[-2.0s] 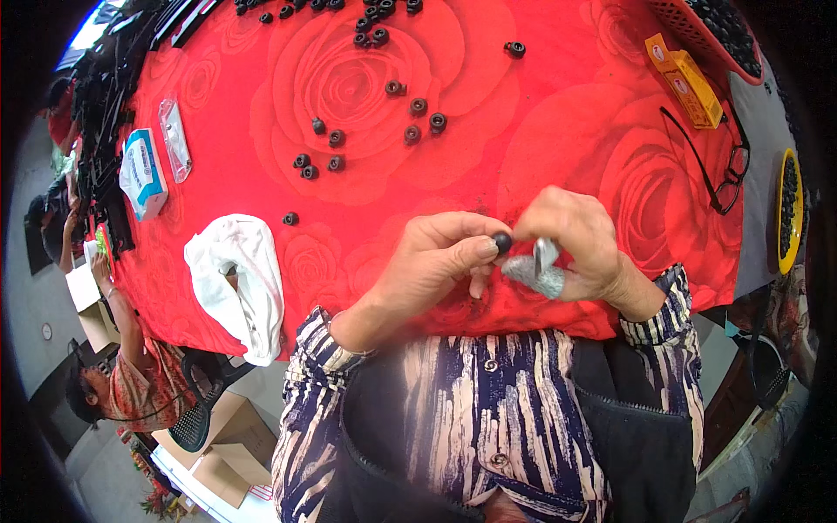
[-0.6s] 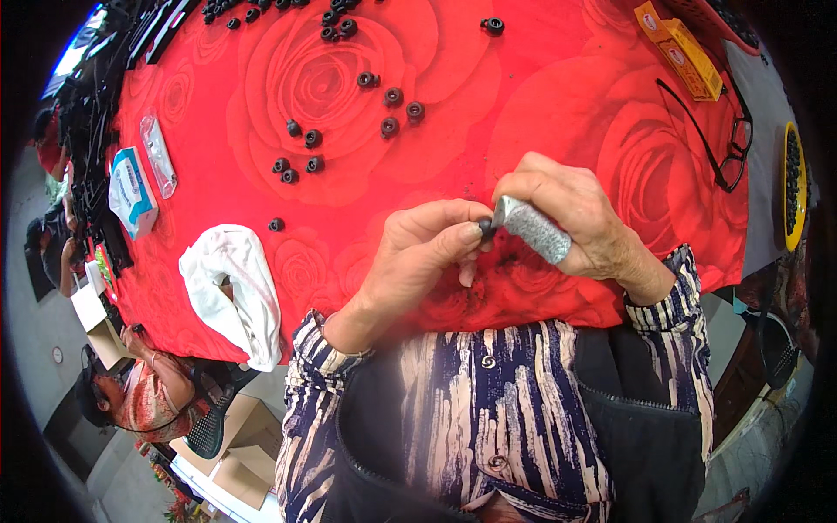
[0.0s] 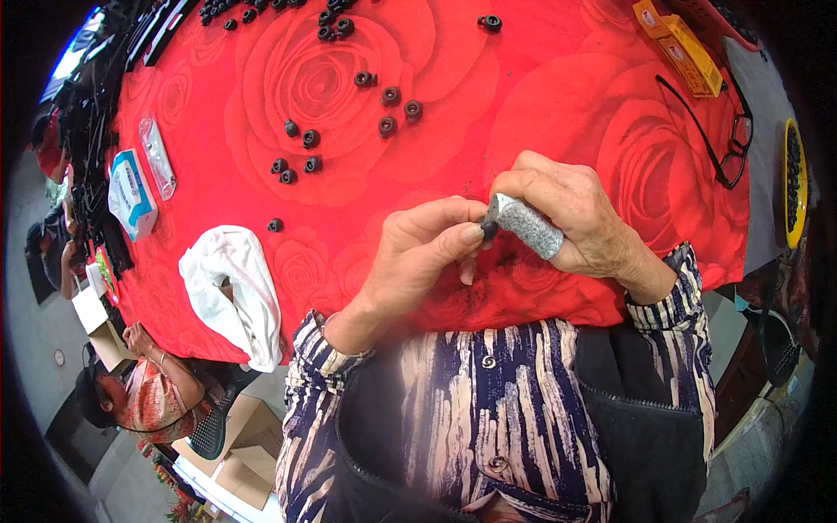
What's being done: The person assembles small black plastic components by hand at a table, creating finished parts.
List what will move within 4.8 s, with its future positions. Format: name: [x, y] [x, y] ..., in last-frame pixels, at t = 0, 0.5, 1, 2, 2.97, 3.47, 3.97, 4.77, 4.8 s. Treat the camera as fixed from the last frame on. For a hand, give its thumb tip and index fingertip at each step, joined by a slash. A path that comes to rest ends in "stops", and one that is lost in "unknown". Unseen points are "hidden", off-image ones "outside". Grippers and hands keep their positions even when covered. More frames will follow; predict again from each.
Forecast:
small trimming knife: [496, 207] [498, 212] [517, 256] [518, 224] [528, 250] [530, 269] stops
small black plastic cap: [488, 230] [493, 234] [499, 235] hidden [326, 190] stops
small black plastic cap: [387, 126] [387, 126] [387, 126] [381, 121] [486, 252] [487, 240] [486, 232] [483, 226] [482, 225]
left hand: [474, 231]/[493, 216] [479, 234]/[499, 222] [482, 227]/[499, 226] [387, 133]/[376, 118] [470, 250]/[482, 250] [468, 240]/[488, 237] [473, 231]/[492, 219] [470, 227]/[488, 216] [469, 226]/[487, 215]
right hand: [504, 222]/[501, 197] [510, 231]/[505, 203] [499, 251]/[493, 213] [498, 211]/[505, 196] [492, 265]/[488, 234] [500, 251]/[492, 222] [505, 246]/[499, 218] [499, 243]/[503, 222] [499, 243]/[503, 221]

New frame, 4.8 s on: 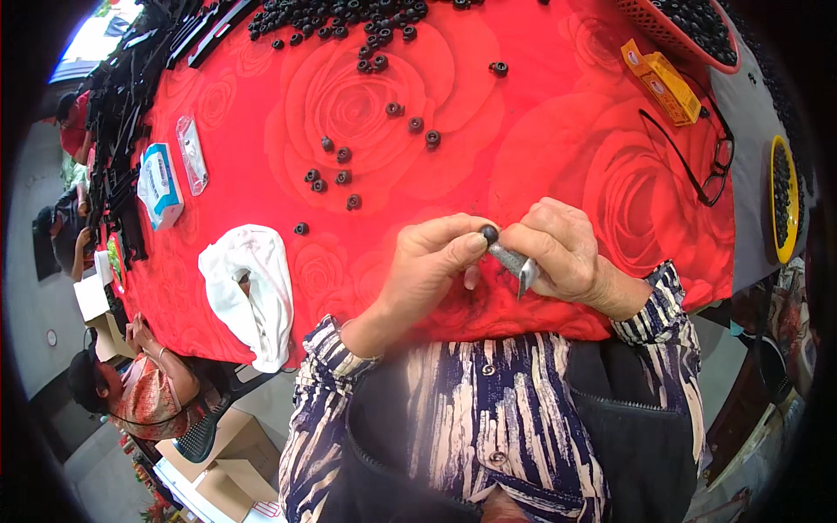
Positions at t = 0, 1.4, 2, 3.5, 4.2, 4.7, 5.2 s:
small trimming knife: [527, 275] [491, 246] [524, 270] [519, 240] [533, 265] [506, 207] [499, 206]
small black plastic cap: [488, 234] [478, 229] [492, 237] [358, 215] stops
small black plastic cap: [416, 124] [416, 124] [416, 124] [492, 218] [493, 228] [486, 223] [487, 222]
left hand: [476, 238]/[492, 231] [458, 230]/[480, 222] [477, 233]/[501, 236] [471, 213]/[485, 208] [479, 232]/[497, 224] [474, 226]/[489, 215] [475, 227]/[490, 214]
right hand: [502, 255]/[505, 234] [506, 252]/[491, 214] [501, 259]/[496, 224] [499, 237]/[503, 205] [505, 247]/[506, 221] [509, 231]/[503, 193] [503, 228]/[500, 195]

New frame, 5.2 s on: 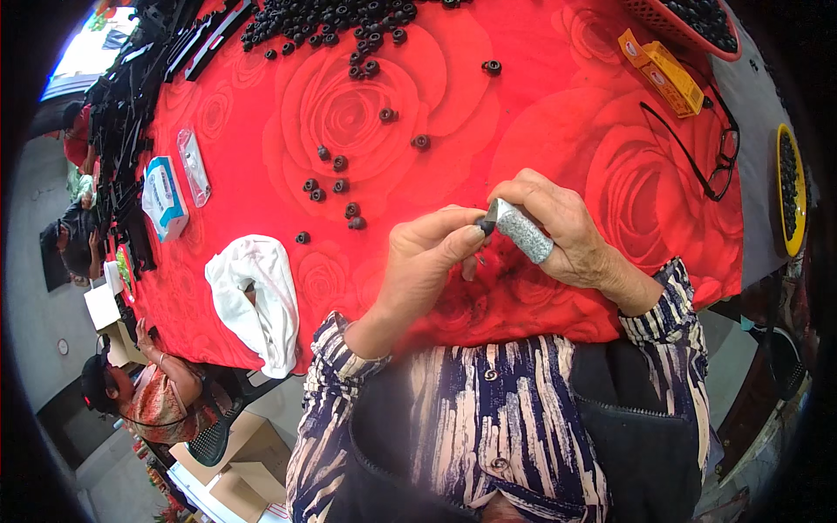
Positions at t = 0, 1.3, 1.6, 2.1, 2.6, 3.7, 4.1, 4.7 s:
small trimming knife: [496, 209] [499, 213] [497, 216] [495, 218] hidden [496, 215] [498, 237] [521, 285]
small black plastic cap: [484, 226] [490, 232] [488, 231] [486, 229] [485, 228] [487, 232] [474, 223] [495, 243]
left hand: [473, 231]/[488, 217] [470, 231]/[487, 220] [471, 233]/[487, 222] [468, 231]/[484, 220] [467, 229]/[484, 219] [468, 231]/[486, 219] [459, 222]/[479, 216] [474, 236]/[499, 235]

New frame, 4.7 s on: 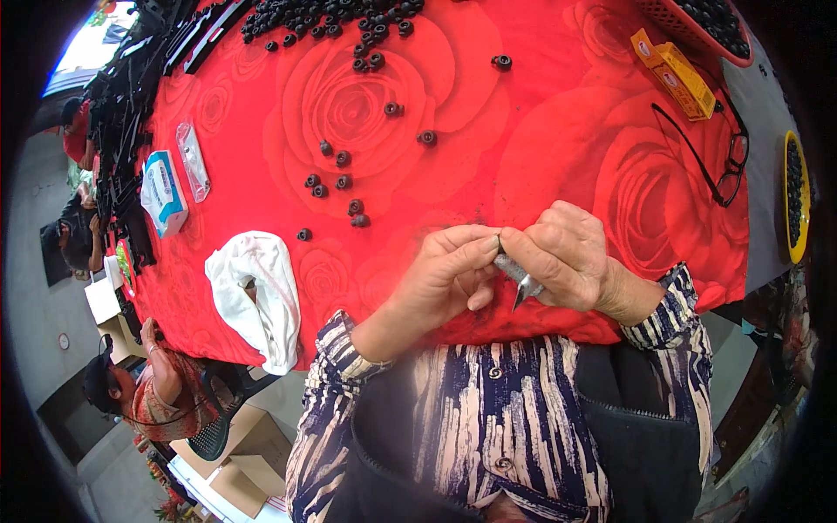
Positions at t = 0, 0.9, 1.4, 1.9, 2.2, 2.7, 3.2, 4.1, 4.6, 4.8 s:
small trimming knife: [527, 288] [524, 226] [502, 220] [502, 220] [501, 226] [506, 251] [525, 273] [509, 243] stops
small black plastic cap: [501, 243] [491, 236] [491, 234] [494, 237] [496, 241] [493, 251] [500, 240] [357, 179] [351, 189] [348, 193]
small black plastic cap: [426, 137] [426, 137] [426, 137] [426, 137] [426, 137] [426, 137] [426, 137] [426, 137] [423, 137] [442, 163]
left hand: [480, 236]/[505, 235] [475, 235]/[492, 226] [473, 232]/[490, 222] [469, 236]/[490, 223] [477, 235]/[496, 227] [482, 242]/[500, 246] [485, 230]/[502, 236] [385, 179]/[356, 161] [428, 145]/[407, 135] [433, 148]/[420, 139]
right hand: [522, 267]/[505, 233] [514, 245]/[515, 209] [509, 238]/[505, 203] [510, 240]/[504, 209] [510, 242]/[504, 215] [519, 261]/[506, 232] [512, 252]/[503, 218] [505, 240]/[502, 220] stops

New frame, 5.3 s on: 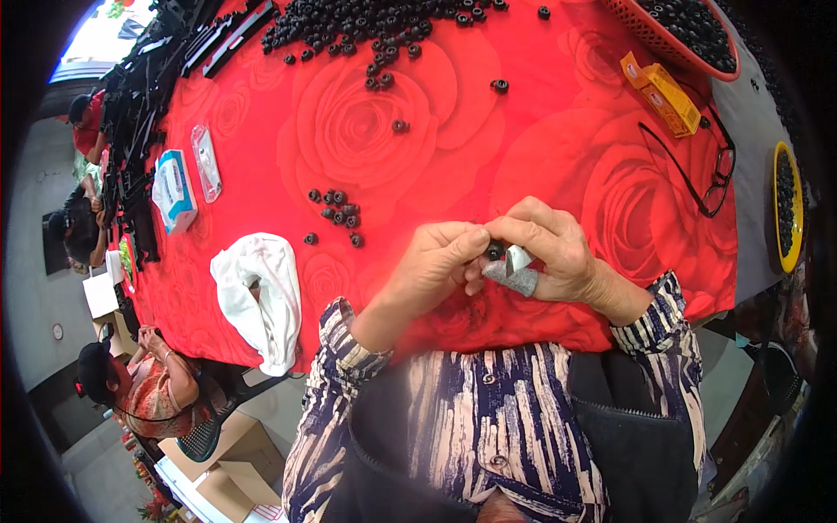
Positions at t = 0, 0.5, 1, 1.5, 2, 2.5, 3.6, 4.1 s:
small trimming knife: [515, 259] [522, 287] [524, 300] [509, 220] [503, 224] stops
left hand: [475, 232]/[489, 249] [483, 248]/[503, 248] [483, 255]/[502, 252] [479, 242]/[490, 232] [479, 241]/[494, 230] [477, 240]/[494, 238] stops
right hand: [491, 264]/[491, 227] [511, 266]/[500, 231] [521, 273]/[500, 238] [513, 236]/[510, 206] [507, 238]/[507, 211] [509, 243]/[507, 219] stops

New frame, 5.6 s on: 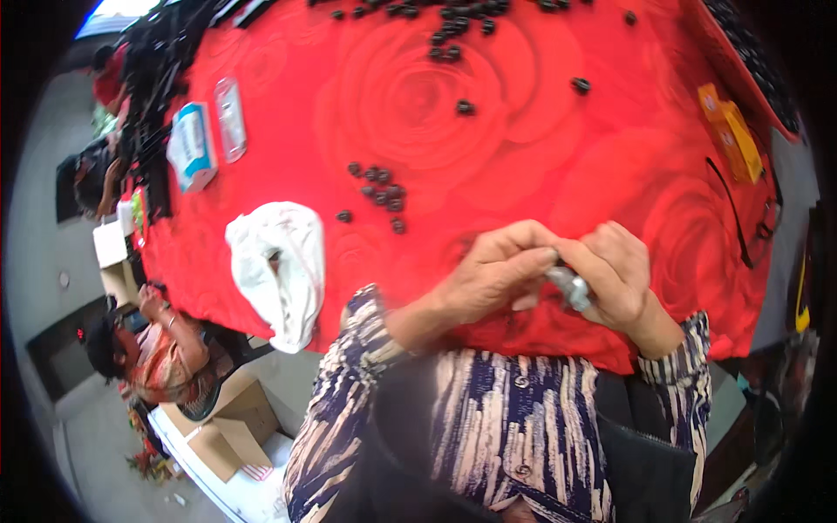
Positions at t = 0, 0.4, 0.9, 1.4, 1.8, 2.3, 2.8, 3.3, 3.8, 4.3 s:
small trimming knife: [577, 292] [577, 256] [558, 251] [588, 254] [558, 268] [575, 277] [578, 306] [588, 252] [558, 233] [531, 295]
small black plastic cap: [556, 258] [418, 172] [411, 179] [405, 186] stops
small black plastic cap: [464, 107] [464, 107] [460, 102] [544, 223] [548, 253] [549, 261] [552, 263] [551, 249] [548, 248] [525, 216]
left hand: [537, 247]/[549, 251] [418, 175]/[417, 166] [464, 112]/[457, 96] [522, 207]/[530, 201] [535, 244]/[544, 235] [537, 252]/[547, 253] [537, 253]/[555, 254] [532, 246]/[550, 241] [528, 243]/[548, 235] [507, 221]/[529, 215]
right hand: [551, 275]/[560, 246] [557, 242]/[568, 219] [550, 242]/[557, 225] [554, 249]/[573, 220] [545, 266]/[554, 237] [540, 276]/[553, 248] [553, 277]/[559, 248] [561, 266]/[574, 229] [560, 247]/[563, 221] [544, 284]/[547, 264]

